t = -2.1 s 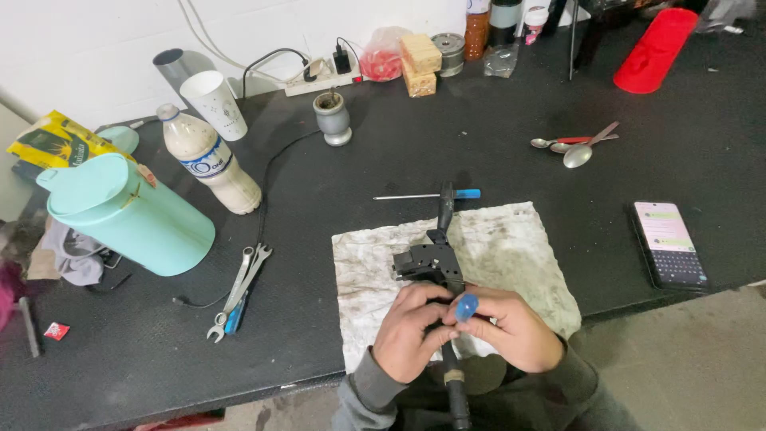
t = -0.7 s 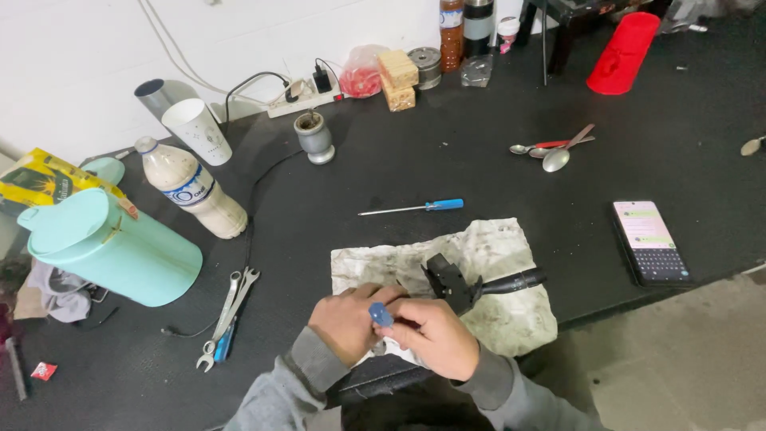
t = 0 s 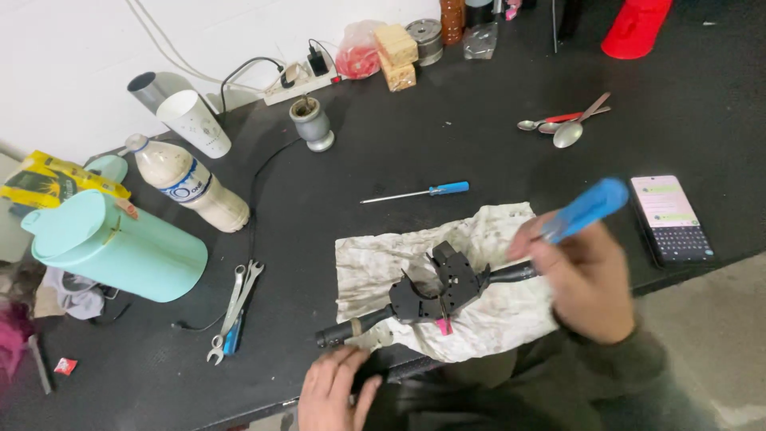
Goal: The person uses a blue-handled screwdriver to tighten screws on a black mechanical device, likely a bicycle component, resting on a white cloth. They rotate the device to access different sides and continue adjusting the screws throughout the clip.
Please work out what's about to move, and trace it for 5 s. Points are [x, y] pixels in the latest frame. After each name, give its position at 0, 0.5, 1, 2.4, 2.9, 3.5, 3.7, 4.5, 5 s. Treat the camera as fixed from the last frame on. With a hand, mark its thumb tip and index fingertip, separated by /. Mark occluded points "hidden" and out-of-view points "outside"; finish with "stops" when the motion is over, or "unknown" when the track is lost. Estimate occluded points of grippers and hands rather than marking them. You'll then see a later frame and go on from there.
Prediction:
black switch assembly with two stalks: [436, 299] [444, 300] [429, 293] [413, 296] [419, 297] [424, 295] [430, 299] [437, 296] [439, 298]
blue-handled screwdriver: [553, 232] [519, 240] [580, 217] [416, 301] [417, 297] [431, 305] [424, 305] [466, 278] [466, 285]
left hand: [382, 380]/[367, 357] [326, 347]/[326, 332] [341, 356]/[337, 337] [420, 328]/[386, 279] [437, 318]/[416, 311] [427, 323]/[429, 307] [429, 330]/[419, 298] [440, 309]/[438, 283] [461, 305]/[455, 289]
right hand: [539, 251]/[531, 237] [521, 255]/[517, 229] [586, 213]/[574, 193] [428, 292]/[404, 296] [430, 327]/[415, 268] [421, 329]/[406, 273] [421, 329]/[406, 275] [472, 287]/[463, 254] [462, 301]/[462, 270]

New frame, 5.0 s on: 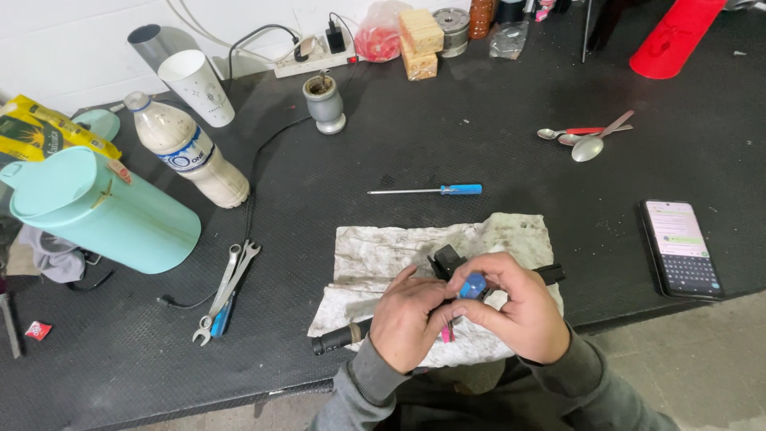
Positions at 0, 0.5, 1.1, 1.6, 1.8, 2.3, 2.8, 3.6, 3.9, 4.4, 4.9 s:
blue-handled screwdriver: [467, 291] [469, 291] [462, 291] [471, 291] [465, 286] [458, 296] [459, 311] [456, 302] [464, 301] [453, 303] [454, 306]
left hand: [457, 310]/[453, 293] [449, 335]/[436, 273] [430, 337]/[428, 275] [434, 329]/[432, 283] [436, 323]/[437, 285] [463, 308]/[443, 300] [459, 306]/[451, 288] [466, 312]/[446, 295] [459, 310]/[448, 292] [460, 313]/[453, 298] [463, 322]/[455, 297]
right hand: [460, 306]/[464, 274] [482, 287]/[461, 287] [485, 285]/[463, 274] [496, 268]/[460, 288] [476, 287]/[466, 263] [448, 314]/[451, 268] [450, 343]/[433, 286] [447, 325]/[440, 281] [443, 326]/[439, 277] [461, 314]/[447, 287] [452, 320]/[454, 293]

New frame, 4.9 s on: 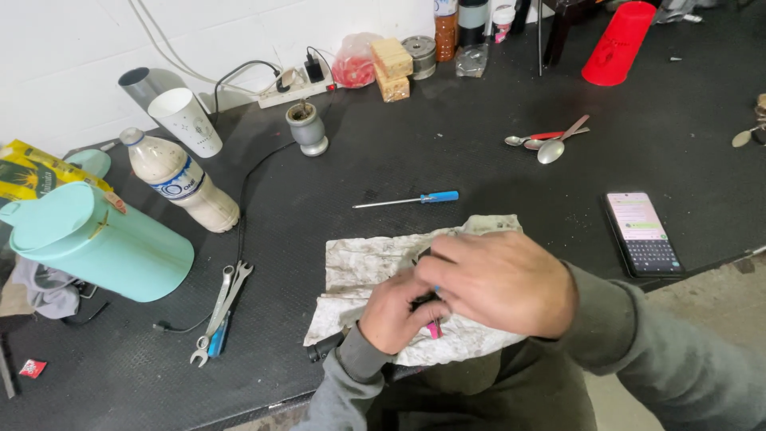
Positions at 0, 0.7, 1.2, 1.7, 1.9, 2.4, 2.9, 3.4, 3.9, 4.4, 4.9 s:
blue-handled screwdriver: [437, 290] [446, 265] [465, 232] [466, 234] [468, 237] [472, 239] [465, 246] stops
left hand: [452, 312]/[443, 290] [447, 319]/[433, 272] [421, 344]/[409, 280] [413, 336]/[403, 282] [412, 335]/[403, 283] [410, 336]/[405, 283] [411, 336]/[406, 283] [452, 273]/[452, 247] [471, 264]/[451, 259] [464, 258]/[469, 251] [466, 263]/[469, 251]
right hand: [436, 303]/[436, 278] [444, 281]/[432, 253] [463, 235]/[457, 211] [452, 236]/[458, 218] [471, 219]/[454, 219] [488, 213]/[470, 218] [482, 224]/[460, 232] [482, 222]/[456, 235] [473, 228]/[455, 207] [478, 253]/[474, 244] [472, 258]/[469, 248]

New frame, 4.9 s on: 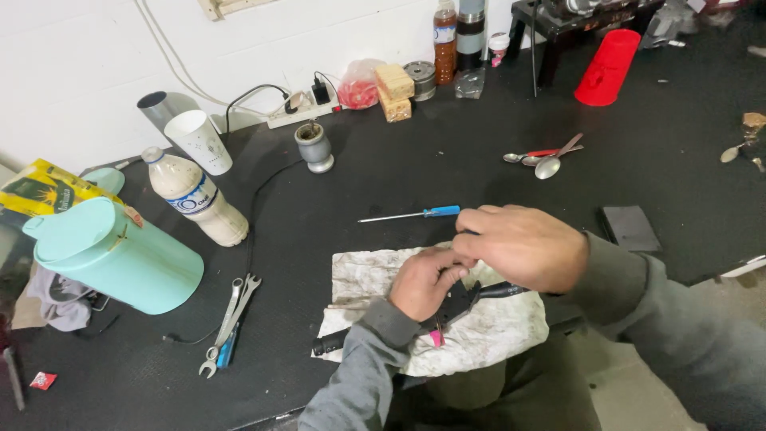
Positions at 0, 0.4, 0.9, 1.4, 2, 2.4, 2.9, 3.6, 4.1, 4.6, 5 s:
black switch assembly with two stalks: [436, 311] [434, 315] [435, 317] [435, 316] [434, 318] [435, 318] [430, 318] [418, 339] [415, 324] [414, 286] [424, 291]
blue-handled screwdriver: [466, 254] [467, 244] [460, 250] [461, 252] [465, 256] [452, 249] [297, 257] [315, 304] stops
left hand: [468, 273]/[470, 262] [468, 274]/[467, 264] [475, 279]/[454, 261] [461, 272]/[448, 264] [466, 278]/[448, 268] [474, 270]/[446, 267] [293, 270]/[286, 272] [389, 363]/[372, 305] [387, 348]/[374, 290] [380, 326]/[378, 272] [385, 308]/[376, 288]
right hand: [474, 266]/[471, 256] [479, 263]/[469, 258] [458, 266]/[462, 242] [452, 269]/[446, 223] [455, 272]/[442, 226] [489, 257]/[476, 204] [563, 281]/[557, 271] [496, 367]/[499, 339] [496, 349]/[499, 317] [499, 228]/[496, 231] [487, 240]/[484, 242]

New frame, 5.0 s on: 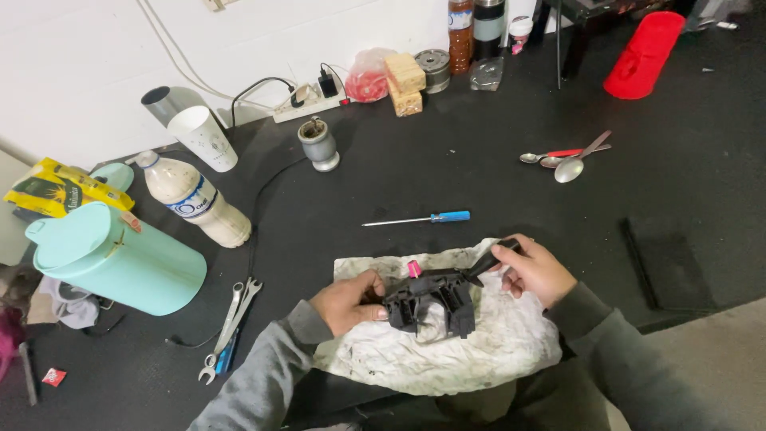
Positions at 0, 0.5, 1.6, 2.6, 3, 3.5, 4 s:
black switch assembly with two stalks: [429, 299] [406, 275] [412, 299] [400, 249] [384, 246] [383, 250] [368, 255]
left hand: [387, 319]/[378, 297] [361, 284]/[366, 282] [369, 313]/[367, 286] [368, 297]/[365, 259] [363, 295]/[376, 282] [361, 305]/[373, 290] [344, 306]/[365, 300]
right hand: [497, 248]/[494, 249] [475, 262]/[469, 241] [474, 267]/[468, 245] [505, 229]/[508, 205] [427, 285]/[433, 270] [428, 280]/[431, 257] [450, 277]/[449, 277]

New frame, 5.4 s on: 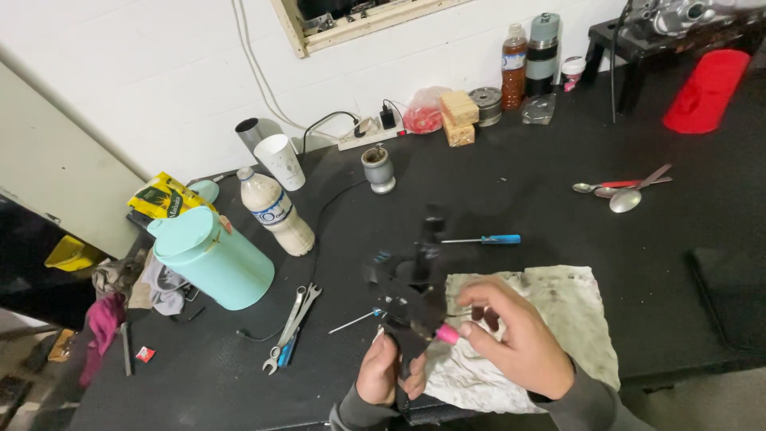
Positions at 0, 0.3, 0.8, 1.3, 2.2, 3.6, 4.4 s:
black switch assembly with two stalks: [410, 302] [425, 296] [430, 286] [444, 293] [448, 292] [426, 317] [319, 337]
left hand: [379, 337]/[416, 333] [398, 332]/[421, 322] [413, 329]/[415, 310] [416, 330]/[432, 316] [426, 332]/[436, 328] [399, 345]/[430, 386] [303, 370]/[325, 421]
right hand: [461, 332]/[461, 317] [459, 336]/[461, 314] [484, 338]/[485, 332] [510, 299]/[508, 295] [462, 375]/[464, 363] [487, 302]/[483, 288] [389, 313]/[382, 298]

